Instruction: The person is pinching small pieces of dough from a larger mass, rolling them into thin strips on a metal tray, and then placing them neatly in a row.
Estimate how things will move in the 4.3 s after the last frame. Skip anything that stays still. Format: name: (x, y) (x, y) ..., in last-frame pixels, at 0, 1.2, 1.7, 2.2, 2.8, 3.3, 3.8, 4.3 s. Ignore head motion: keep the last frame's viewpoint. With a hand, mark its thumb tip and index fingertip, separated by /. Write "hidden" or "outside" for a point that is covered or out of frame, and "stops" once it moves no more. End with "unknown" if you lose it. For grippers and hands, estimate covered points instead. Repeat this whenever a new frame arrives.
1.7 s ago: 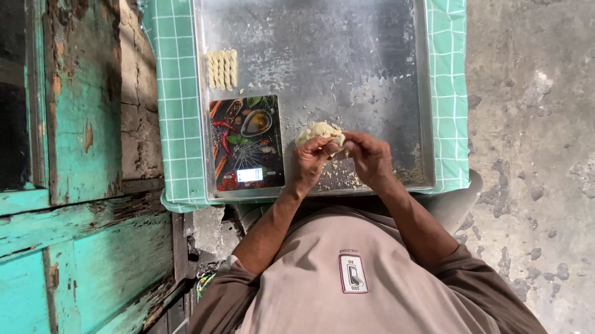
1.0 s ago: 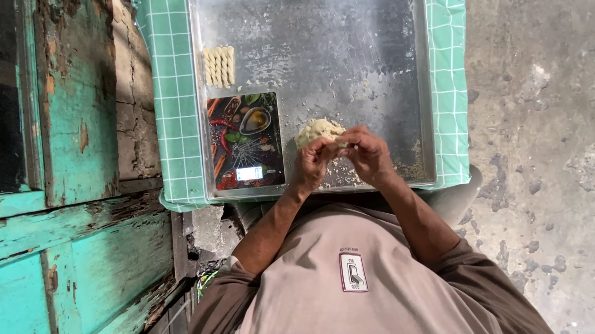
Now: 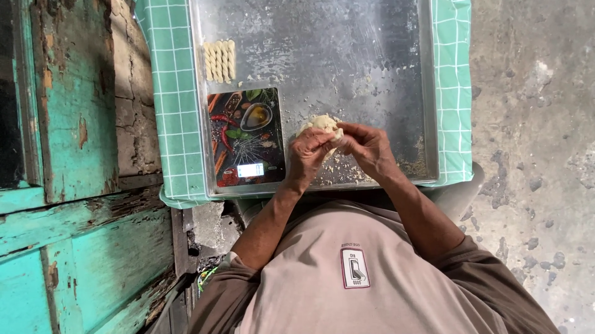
left hand: (339, 141)/(335, 136) (337, 141)/(334, 131) (347, 144)/(340, 123) (345, 137)/(344, 127) stops
right hand: (337, 139)/(338, 126) (338, 135)/(335, 130) (354, 118)/(356, 93) (333, 41)/(341, 6) (353, 86)/(361, 59) (341, 58)/(350, 20) (355, 82)/(365, 55) (338, 62)/(349, 24)

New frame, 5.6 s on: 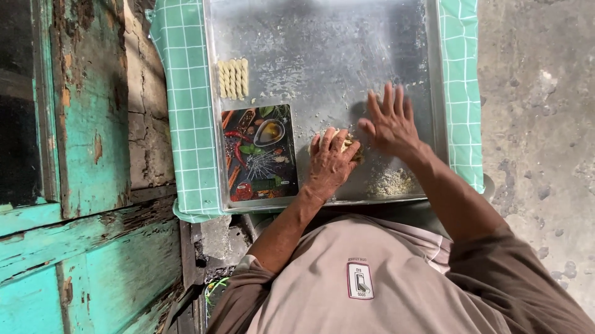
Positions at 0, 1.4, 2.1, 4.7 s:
small piece of dough: hidden hidden (380, 82) (369, 91)
right hand: (357, 122)/(371, 92) (362, 101)/(374, 68) (367, 45)/(376, 7) (355, 68)/(363, 36)

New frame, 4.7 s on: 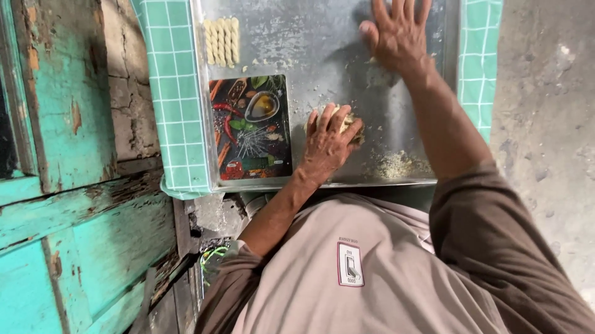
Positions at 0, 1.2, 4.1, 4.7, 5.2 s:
small piece of dough: (375, 60) (385, 45) hidden (387, 60) (420, 79)
left hand: (359, 147)/(360, 123) (351, 189)/(355, 188) (347, 159)/(362, 132) (348, 157)/(361, 134) (350, 156)/(360, 136)
right hand: (362, 32)/outside outside unknown

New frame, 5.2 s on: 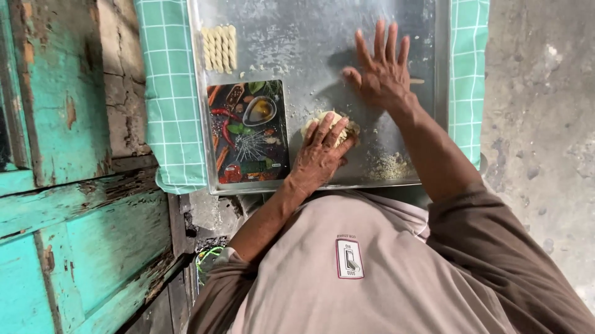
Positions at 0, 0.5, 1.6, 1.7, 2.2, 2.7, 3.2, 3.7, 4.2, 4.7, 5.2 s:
small piece of dough: (412, 82) (370, 75) (379, 63) (375, 62) (374, 88) (357, 128) (347, 122) (348, 123) (344, 123) stops
left hand: (345, 157)/(354, 137) (343, 160)/(356, 135) (352, 156)/(357, 131) (352, 153)/(355, 131) (357, 139)/(370, 129) (339, 120)/(343, 109) (335, 121)/(343, 119) (329, 116)/(335, 115) (325, 117)/(331, 114) (321, 124)/(325, 118) (319, 126)/(322, 119)
right hand: (345, 68)/(358, 27) (372, 58)/(382, 21) (388, 45)/(380, 41) (372, 74)/(373, 55) (381, 74)/(374, 72) (363, 108)/(354, 105) (352, 117)/(346, 111) (349, 134)/(348, 119) (351, 127)/(352, 122) (351, 130)/(350, 114) (354, 116)/(354, 114)

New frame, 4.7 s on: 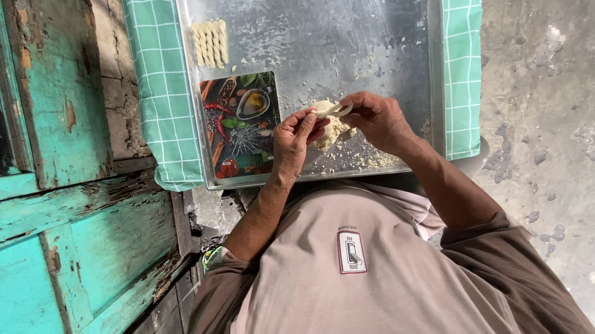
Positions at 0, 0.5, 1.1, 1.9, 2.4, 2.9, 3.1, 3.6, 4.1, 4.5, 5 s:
small piece of dough: (335, 111) (332, 110) (326, 113) (320, 115) (316, 118) (313, 116) (313, 116) (307, 114) (287, 96) (244, 54) (223, 40)
left hand: (312, 115)/(317, 109) (309, 117)/(313, 111) (304, 116)/(309, 112) (299, 116)/(302, 108) (311, 121)/(297, 104) (307, 120)/(289, 101) (307, 120)/(286, 100) (304, 120)/(280, 99) (272, 108)/(271, 98) (239, 78)/(234, 70) (230, 66)/(225, 62)
right hand: (343, 120)/(340, 104) (344, 106)/(345, 103) (342, 117)/(344, 108) (339, 120)/(336, 109) (335, 125)/(333, 115) (335, 112)/(335, 106) (332, 118)/(331, 109) (331, 106)/(329, 102) (308, 82)/(302, 77) (249, 29)/(249, 34) (224, 11)/(219, 16)

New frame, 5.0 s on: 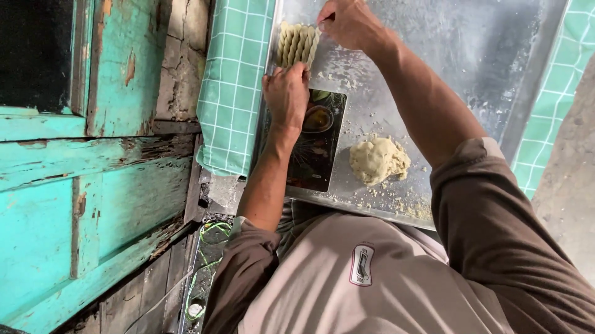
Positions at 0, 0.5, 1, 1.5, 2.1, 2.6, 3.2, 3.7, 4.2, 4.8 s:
left hand: (310, 75)/(306, 70) (311, 77)/(307, 71) (296, 79)/(304, 70) (298, 81)/(304, 74) (302, 84)/(304, 75) (298, 94)/(306, 78) (302, 90)/(304, 77) (307, 110)/(314, 90) (310, 77)/(307, 78) (306, 85)/(303, 81)
right hand: (325, 21)/(317, 23) (324, 23)/(314, 22) (362, 50)/(357, 52) (375, 79)/(367, 72) (337, 29)/(314, 25) (350, 34)/(343, 30) (403, 119)/(396, 101) (402, 145)/(394, 134) (343, 85)/(345, 91) (316, 61)/(314, 68)

